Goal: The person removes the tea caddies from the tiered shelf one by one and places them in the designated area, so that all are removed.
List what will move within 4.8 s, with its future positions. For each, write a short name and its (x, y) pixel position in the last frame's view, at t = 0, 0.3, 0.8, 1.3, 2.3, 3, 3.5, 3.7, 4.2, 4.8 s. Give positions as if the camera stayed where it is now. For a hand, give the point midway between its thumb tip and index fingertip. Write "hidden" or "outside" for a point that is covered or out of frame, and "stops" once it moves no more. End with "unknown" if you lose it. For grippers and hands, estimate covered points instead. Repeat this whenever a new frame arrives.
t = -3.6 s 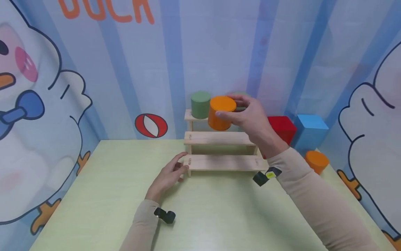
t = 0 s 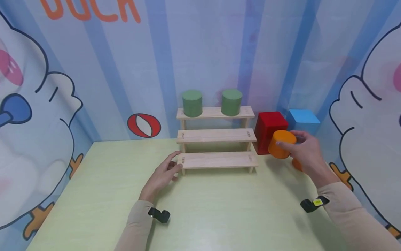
orange cylindrical tea caddy: (282, 144) (280, 150) (278, 156) (276, 158) (270, 160) stops
right hand: (278, 136) (276, 141) (274, 148) (273, 150) (276, 140) (267, 103) (249, 92) (245, 91) (234, 91) (227, 94)

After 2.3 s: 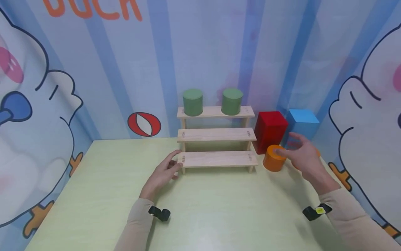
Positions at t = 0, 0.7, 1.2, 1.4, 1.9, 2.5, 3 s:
right hand: (276, 139) (267, 103) (250, 92) (245, 91) (235, 90) (227, 94) (227, 94)

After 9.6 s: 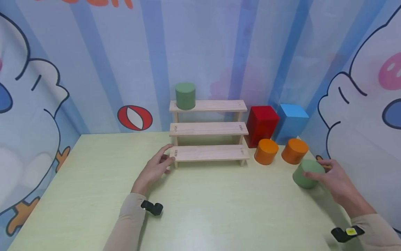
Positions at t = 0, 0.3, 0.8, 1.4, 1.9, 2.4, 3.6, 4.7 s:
right hand: (304, 162) (304, 162) (306, 155) (298, 116) (260, 87) (228, 78) (190, 81) (184, 91)

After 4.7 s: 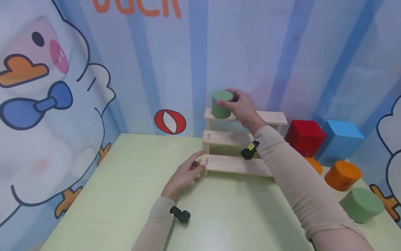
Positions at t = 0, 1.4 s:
green cylindrical tea caddy: (222, 104) (234, 90)
right hand: (220, 98) (231, 83)

